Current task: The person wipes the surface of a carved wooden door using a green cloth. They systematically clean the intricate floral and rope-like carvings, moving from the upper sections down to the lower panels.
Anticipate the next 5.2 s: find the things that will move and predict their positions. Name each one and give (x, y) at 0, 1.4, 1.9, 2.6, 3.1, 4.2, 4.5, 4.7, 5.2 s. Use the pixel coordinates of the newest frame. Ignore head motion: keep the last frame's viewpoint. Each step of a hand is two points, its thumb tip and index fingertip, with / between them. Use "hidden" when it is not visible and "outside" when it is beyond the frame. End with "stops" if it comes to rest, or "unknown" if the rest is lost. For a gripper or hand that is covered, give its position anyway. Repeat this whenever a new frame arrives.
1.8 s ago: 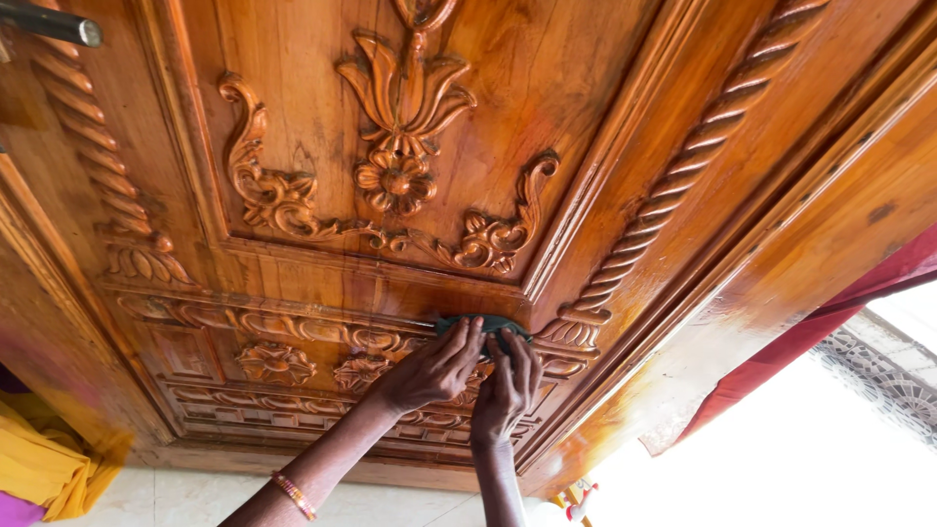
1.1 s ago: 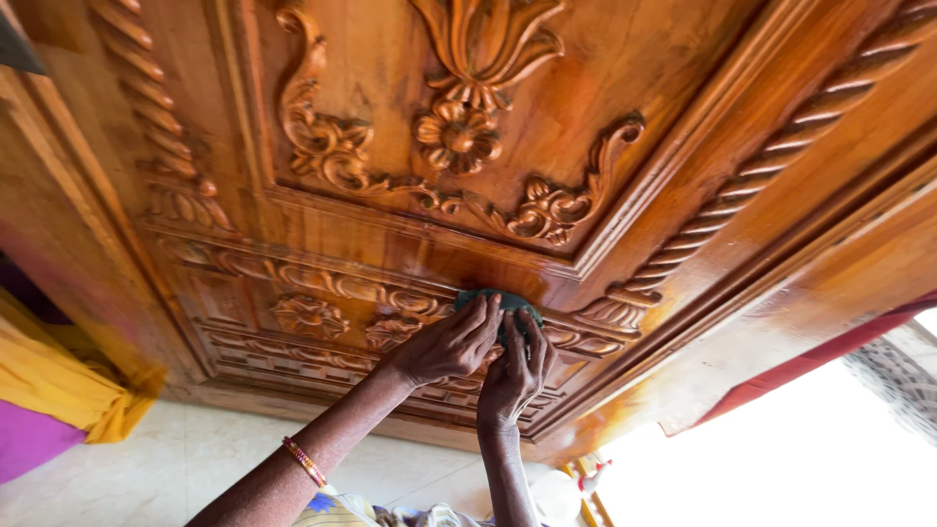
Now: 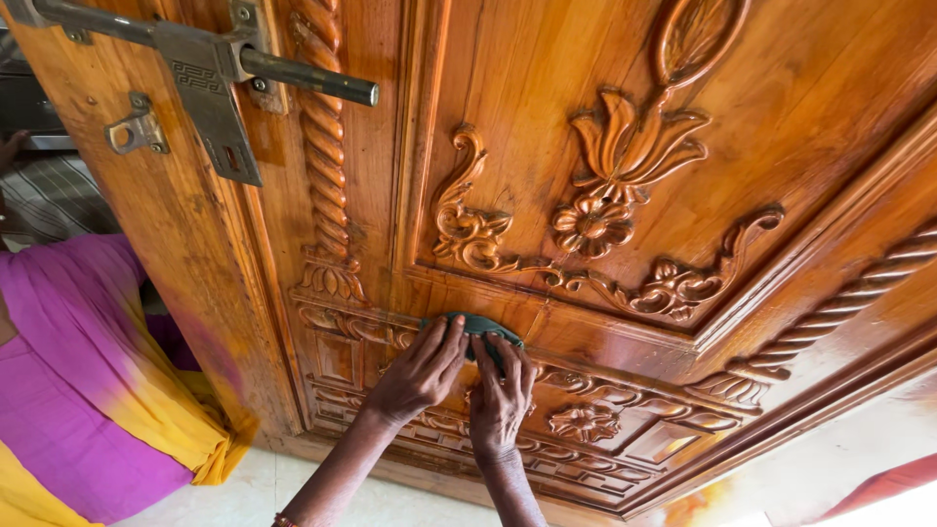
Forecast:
green cloth: (473, 329) (379, 309) (440, 323) (580, 366) (699, 410) (832, 358) (835, 319) outside outside
left hand: (457, 351)/(464, 332) (363, 327)/(369, 309) (411, 350)/(423, 327) (548, 385)/(564, 364) (671, 429)/(690, 402) (787, 378)/(821, 352) (799, 326)/(819, 314) (874, 214)/outside (921, 277)/outside
right hand: (495, 382)/(482, 339) (408, 344)/(383, 314) (457, 364)/(439, 330) (598, 413)/(592, 373) (713, 465)/(714, 421) (842, 416)/(850, 371) (857, 374)/(872, 337) outside outside

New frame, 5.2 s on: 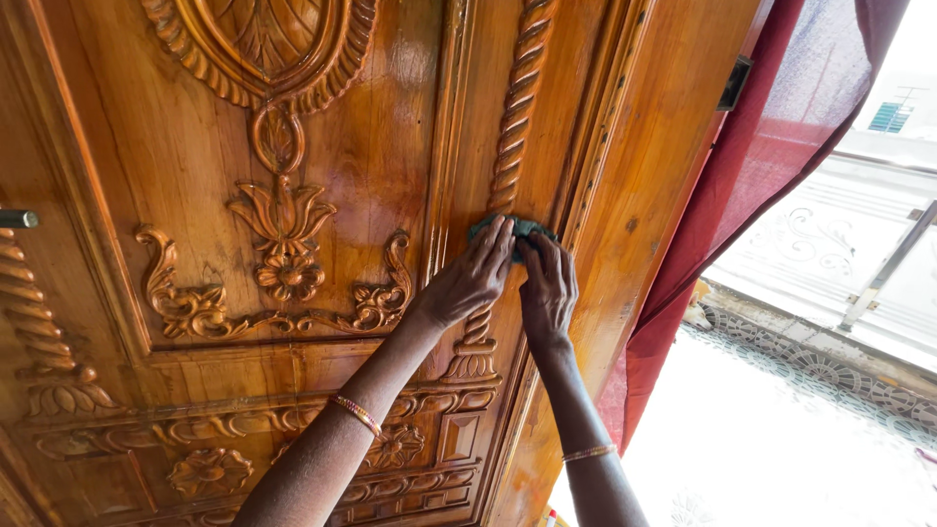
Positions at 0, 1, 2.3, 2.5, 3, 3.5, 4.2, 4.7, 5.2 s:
green cloth: (517, 233) (542, 80) (544, 169) (543, 204) (513, 305) (491, 362) (448, 390) (409, 393) (286, 399)
left hand: (493, 255)/(504, 234) (518, 115)/(532, 77) (518, 203)/(525, 173) (514, 238)/(530, 211) (477, 339)/(495, 307) (464, 389)/(475, 362) (407, 404)/(412, 395) (387, 428)/(390, 395) (257, 425)/(263, 405)
right hand: (539, 268)/(525, 242) (564, 114)/(547, 76) (552, 205)/(534, 177) (549, 237)/(535, 214) (517, 338)/(507, 309) (498, 403)/(486, 367) (456, 404)/(437, 394) (422, 423)/(403, 396) (307, 423)/(274, 400)

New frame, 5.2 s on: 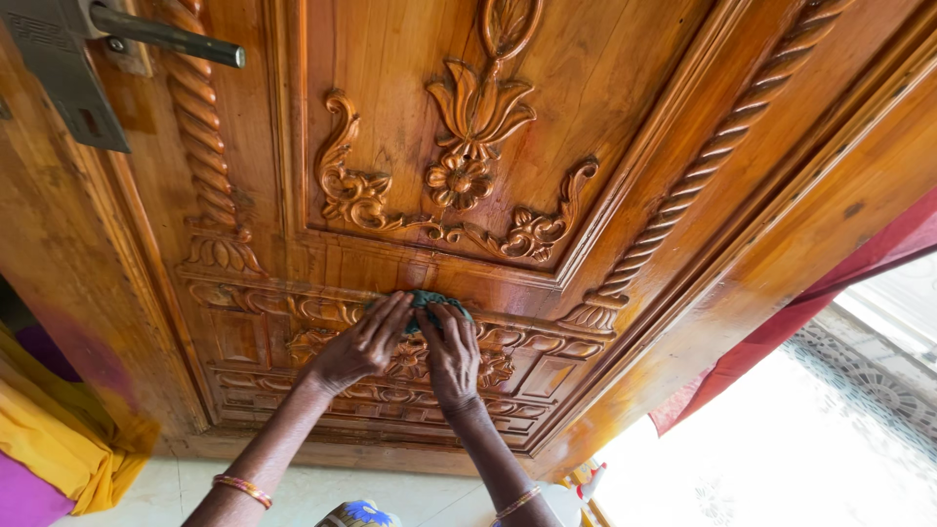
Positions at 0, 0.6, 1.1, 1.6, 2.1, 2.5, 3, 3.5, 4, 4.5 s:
green cloth: (425, 306) (466, 296) (412, 302) (367, 283) (354, 281) (309, 290) (229, 251) (164, 252) (303, 289) (405, 308)
left hand: (389, 322)/(400, 305) (441, 317)/(450, 292) (383, 317)/(393, 301) (344, 310)/(347, 283) (335, 303)/(333, 289) (288, 314)/(289, 294) (211, 270)/(203, 257) (132, 299)/(136, 258) (282, 319)/(288, 294) (378, 331)/(386, 311)
right hand: (443, 336)/(421, 305) (477, 333)/(472, 296) (428, 346)/(413, 305) (386, 327)/(371, 284) (376, 321)/(359, 280) (342, 325)/(316, 288) (260, 282)/(230, 245) (189, 291)/(143, 256) (326, 328)/(301, 290) (425, 345)/(409, 311)

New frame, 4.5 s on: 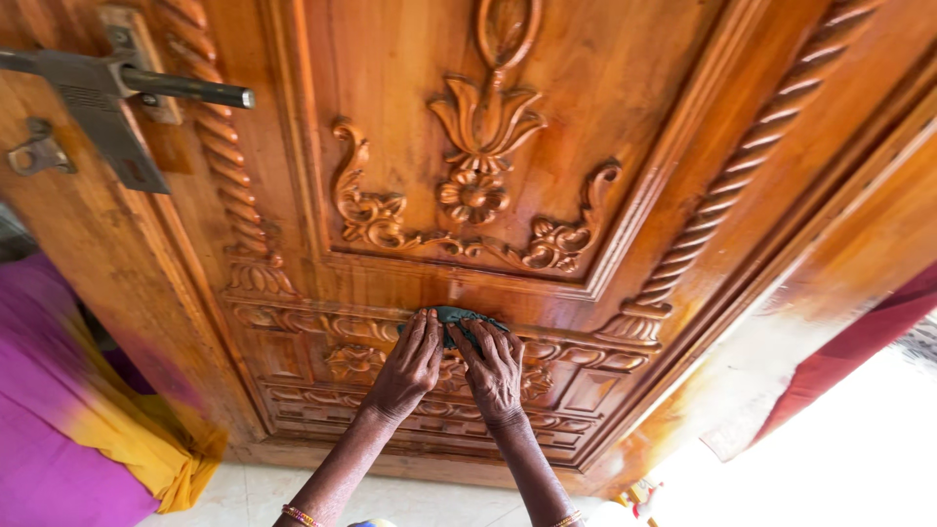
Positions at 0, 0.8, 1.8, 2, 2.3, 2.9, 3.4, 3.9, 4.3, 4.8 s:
green cloth: (451, 319) (597, 352) (807, 260) (775, 309) (778, 293) (882, 247) (758, 330) (730, 216) (792, 153) outside
left hand: (427, 343)/(433, 323) (570, 374)/(577, 351) (749, 270)/(784, 255) (730, 320)/(756, 300) (732, 300)/(758, 284) (832, 263)/(856, 243) (730, 342)/(744, 320) (695, 225)/(705, 212) (762, 210)/(802, 160) outside
right hand: (473, 356)/(454, 322) (608, 392)/(604, 357) (838, 332)/(835, 273) (796, 371)/(796, 319) (803, 351)/(809, 302) (899, 301)/(912, 259) (752, 370)/(781, 346) (754, 283)/(764, 232) (780, 211)/(832, 154) outside

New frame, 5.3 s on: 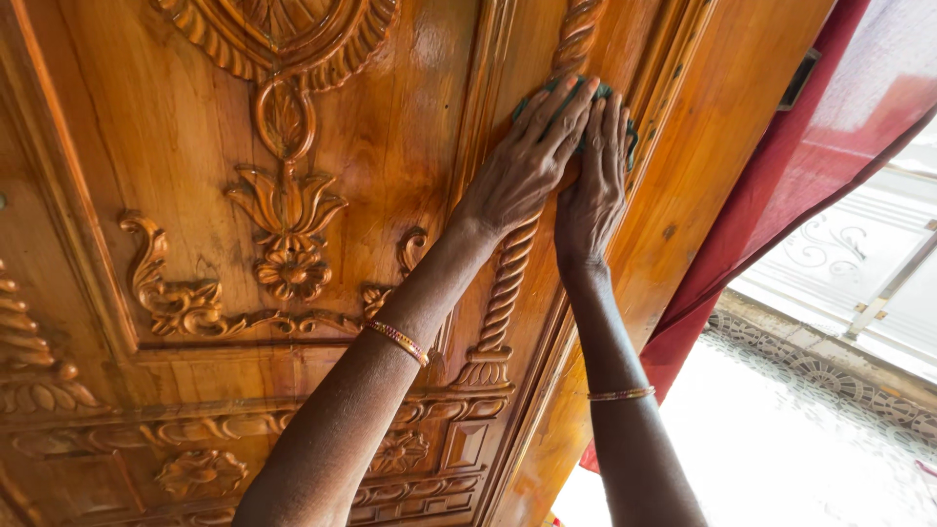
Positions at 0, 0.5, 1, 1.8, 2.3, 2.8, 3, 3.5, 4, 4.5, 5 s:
green cloth: (581, 114) (527, 236) (486, 250) (527, 303) (493, 367) (425, 376) (439, 355) (408, 383) (431, 272) (414, 108) outside
left hand: (556, 143)/(584, 100) (521, 279)/(536, 233) (448, 265)/(476, 243) (503, 320)/(525, 301) (474, 394)/(498, 368) (403, 404)/(419, 370) (419, 385)/(435, 356) (395, 412)/(411, 377) (408, 291)/(428, 268) (411, 155)/(424, 121) outside
right hand: (573, 143)/(602, 100) (524, 267)/(543, 235) (505, 278)/(490, 247) (544, 341)/(535, 300) (505, 409)/(507, 369) (437, 406)/(434, 373) (451, 382)/(449, 351) (431, 414)/(422, 378) (430, 302)/(441, 264) (432, 150)/(439, 103) (459, 8)/outside

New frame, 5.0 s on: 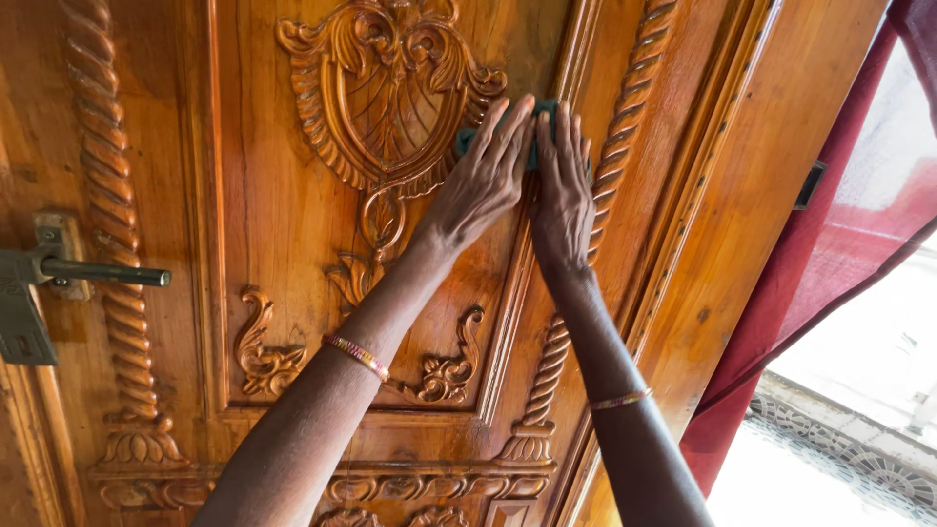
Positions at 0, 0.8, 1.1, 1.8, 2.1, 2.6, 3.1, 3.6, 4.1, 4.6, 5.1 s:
green cloth: (524, 132) (524, 154) (558, 100) (596, 77) (624, 135) (662, 83) (636, 176) (634, 45) (686, 98) (600, 218) (561, 194)
left hand: (496, 155)/(515, 121) (505, 189)/(517, 153) (533, 132)/(554, 90) (569, 109)/(597, 64) (591, 173)/(624, 133) (609, 88)/(665, 48) (600, 196)/(636, 160) (573, 64)/(603, 28) (639, 119)/(687, 79) (566, 238)/(597, 204) (527, 209)/(549, 182)
right hand: (531, 162)/(545, 115) (536, 178)/(535, 140) (564, 122)/(572, 80) (606, 109)/(616, 61) (614, 170)/(638, 127) (666, 109)/(676, 56) (633, 208)/(652, 167) (655, 85)/(643, 20) (685, 132)/(695, 87) (599, 246)/(612, 207) (572, 217)/(564, 179)

